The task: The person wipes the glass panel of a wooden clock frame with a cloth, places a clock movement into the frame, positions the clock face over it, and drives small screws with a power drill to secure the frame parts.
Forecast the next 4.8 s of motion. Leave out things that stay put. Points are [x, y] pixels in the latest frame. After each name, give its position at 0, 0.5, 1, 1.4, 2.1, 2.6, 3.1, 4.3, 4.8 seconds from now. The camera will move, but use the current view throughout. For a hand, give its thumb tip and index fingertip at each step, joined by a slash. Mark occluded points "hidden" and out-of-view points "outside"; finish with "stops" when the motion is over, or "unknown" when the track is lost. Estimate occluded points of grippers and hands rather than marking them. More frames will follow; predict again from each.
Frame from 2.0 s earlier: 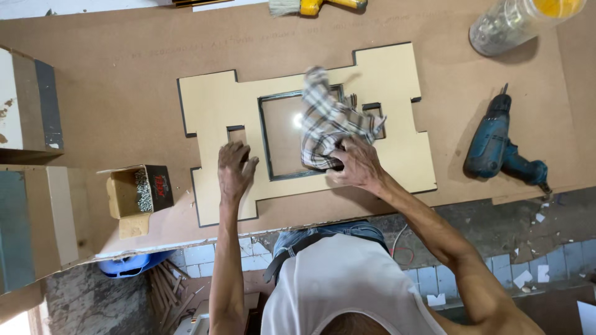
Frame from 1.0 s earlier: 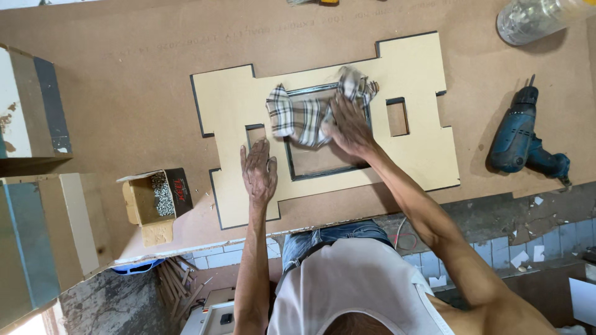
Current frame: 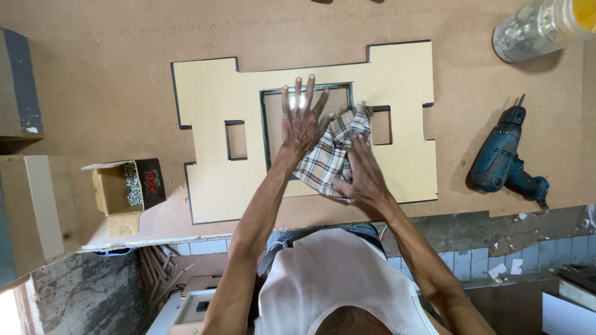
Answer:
plaid cloth: [331, 154] [288, 121] [284, 118] [302, 107] [319, 143] [294, 123] [283, 123] [313, 116] [277, 124]
left hand: [334, 115]/[326, 88] [269, 141]/[250, 120] [273, 146]/[251, 122] [271, 145]/[249, 120] [270, 148]/[247, 120] [275, 151]/[248, 122] [276, 155]/[250, 123] [274, 152]/[247, 121] [273, 152]/[244, 120]
right hand: [338, 180]/[347, 147] [290, 129]/[296, 94] [294, 120]/[287, 107] [303, 119]/[304, 100] [316, 140]/[313, 131] [301, 127]/[300, 107] [288, 128]/[286, 106] [313, 117]/[304, 105] [275, 139]/[286, 107]

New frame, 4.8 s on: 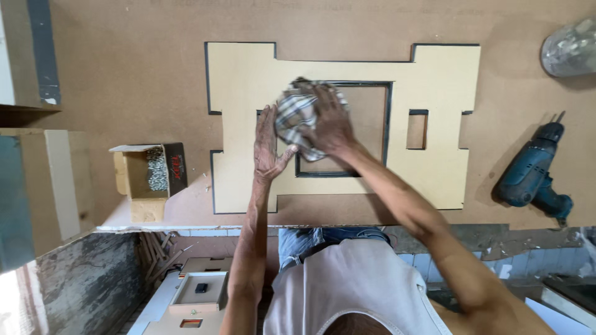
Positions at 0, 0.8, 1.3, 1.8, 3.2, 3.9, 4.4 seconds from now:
plaid cloth: [303, 114] [335, 145] [304, 141] [335, 106] [297, 137] outside outside
left hand: [300, 143]/[272, 106] [288, 143]/[269, 107] [281, 139]/[267, 109] [295, 145]/[272, 112] [298, 129]/[264, 96] outside outside
right hand: [300, 129]/[313, 96] [324, 163]/[354, 133] [289, 161]/[310, 130] [328, 129]/[348, 91] [289, 161]/[288, 125] outside [118, 135]/[91, 85]

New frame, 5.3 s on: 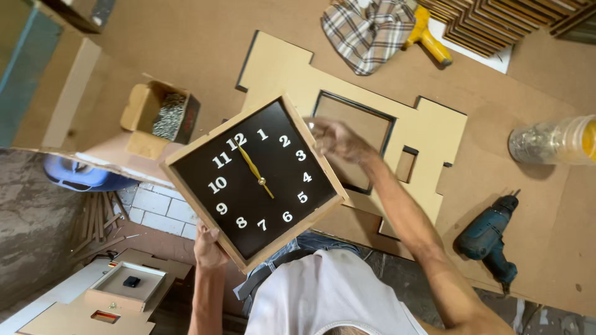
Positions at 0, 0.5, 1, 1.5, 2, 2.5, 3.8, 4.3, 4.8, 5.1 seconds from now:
square wooden clock box with black face: [260, 181] [221, 191] [202, 193] [58, 298] outside [99, 275] [121, 145] [79, 209] [141, 188] [153, 134]
yellow paintbrush: [424, 32] [424, 32] [388, 100] [331, 211] [206, 284] [253, 227] [277, 217] [397, 141] [348, 61] [313, 182]
left hand: [212, 227]/[220, 217] [218, 258]/[211, 231] [204, 266]/[187, 241] [127, 334]/outside outside outside/[71, 327] [133, 248]/[90, 217] [118, 289]/[76, 285] [156, 274]/[137, 261] [147, 218]/[131, 189]
right hand: [322, 138]/[315, 115] [427, 31]/[437, 26] unknown

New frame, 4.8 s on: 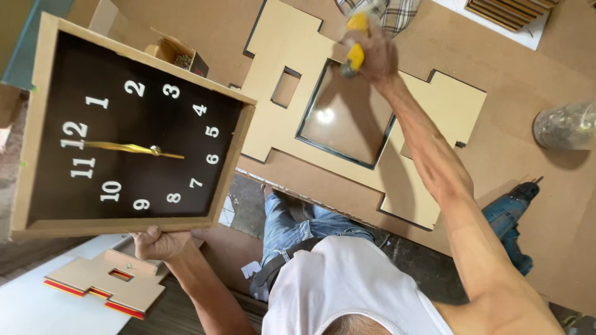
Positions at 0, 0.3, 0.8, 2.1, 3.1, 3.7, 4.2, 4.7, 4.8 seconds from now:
square wooden clock box with black face: [144, 144] [159, 94] [282, 90] [436, 128] [368, 106] [362, 117] [357, 123] stops
yellow paintbrush: [359, 33] [317, 160] [530, 152] [494, 102] stops
left hand: [155, 228]/[137, 213] [149, 174]/[135, 144] [232, 132]/[241, 114] [285, 123]/[284, 105] [289, 118]/[287, 100] [320, 128]/[313, 96] [305, 128]/[311, 95] stops
right hand: [339, 77]/[331, 70] [327, 161]/[320, 141] [525, 132]/[548, 135] [439, 155]/[455, 131] [336, 113]/[349, 98] [401, 135]/[420, 122] [391, 166]/[403, 142] stops

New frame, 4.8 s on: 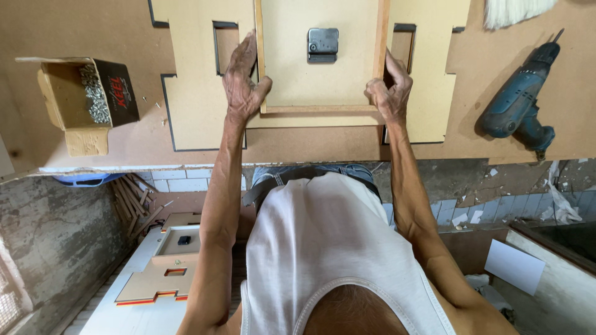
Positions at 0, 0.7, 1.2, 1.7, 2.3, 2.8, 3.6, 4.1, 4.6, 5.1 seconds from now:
red and gold clock frame with beige back: [317, 53] [317, 53] [317, 53] [313, 63] outside [392, 20] [375, 29] [416, 40] [443, 3] [392, 14]
square wooden clock box with black face: [322, 45] [322, 49] [320, 52] [318, 61] outside [380, 7] [370, 21] [422, 28] outside [387, 9]
left hand: [264, 80]/[252, 33] [263, 84]/[252, 36] [265, 81]/[249, 37] [269, 57]/[253, 42] [131, 116]/[123, 100] [127, 166]/[142, 157] [150, 164]/[147, 145] [147, 153]/[148, 135] [170, 155]/[171, 138] [145, 177]/[160, 164]
right hand: [377, 82]/[382, 47] [376, 83]/[381, 48] [377, 81]/[384, 49] [375, 67]/[377, 61] outside [593, 91]/outside unknown

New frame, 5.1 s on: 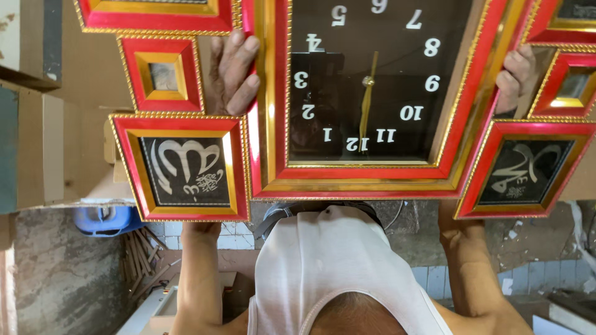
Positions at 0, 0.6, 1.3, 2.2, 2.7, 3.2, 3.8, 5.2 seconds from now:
red and gold clock frame with beige back: [371, 84] [364, 93] [344, 62] [326, 123] stops
square wooden clock box with black face: [368, 82] [361, 93] [358, 71] [328, 122] stops
left hand: [192, 190]/[202, 185] [198, 191]/[204, 186] [274, 88]/[255, 61] [290, 126]/[274, 130] [291, 126]/[270, 135] [289, 129]/[264, 128] [286, 132]/[264, 132] [332, 156]/[327, 140]

